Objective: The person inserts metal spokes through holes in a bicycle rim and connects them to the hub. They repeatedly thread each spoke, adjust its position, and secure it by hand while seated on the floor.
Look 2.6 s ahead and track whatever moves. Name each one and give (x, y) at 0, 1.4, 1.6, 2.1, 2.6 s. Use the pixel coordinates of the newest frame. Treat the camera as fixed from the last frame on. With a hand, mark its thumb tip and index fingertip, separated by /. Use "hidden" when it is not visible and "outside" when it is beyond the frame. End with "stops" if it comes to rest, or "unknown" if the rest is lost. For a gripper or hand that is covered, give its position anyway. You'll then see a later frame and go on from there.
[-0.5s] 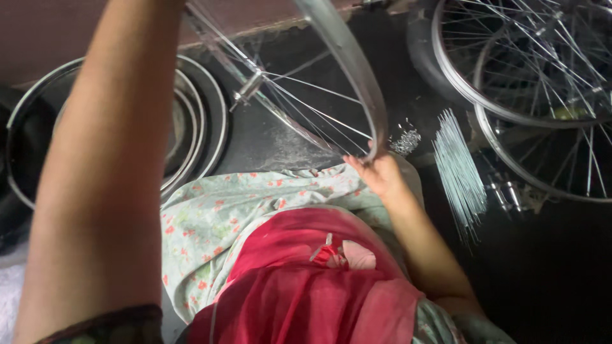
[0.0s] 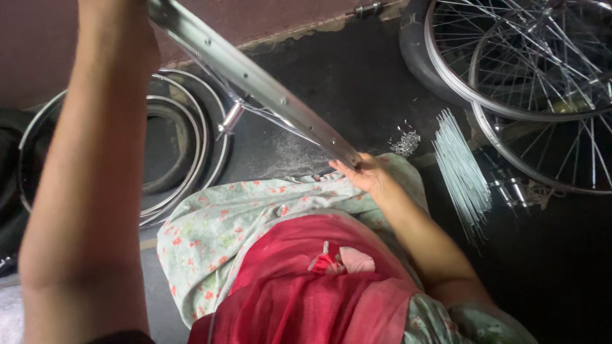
partly spoked bicycle wheel: (247, 91) (302, 122) stops
left hand: outside (234, 169)/(221, 158) (235, 158)/(228, 155) (220, 157)/(219, 157) (218, 154)/(225, 160)
right hand: (347, 152)/(343, 146) (386, 141)/(392, 128) (392, 153)/(402, 152) (390, 134)/(390, 132) (393, 126)/(392, 136)

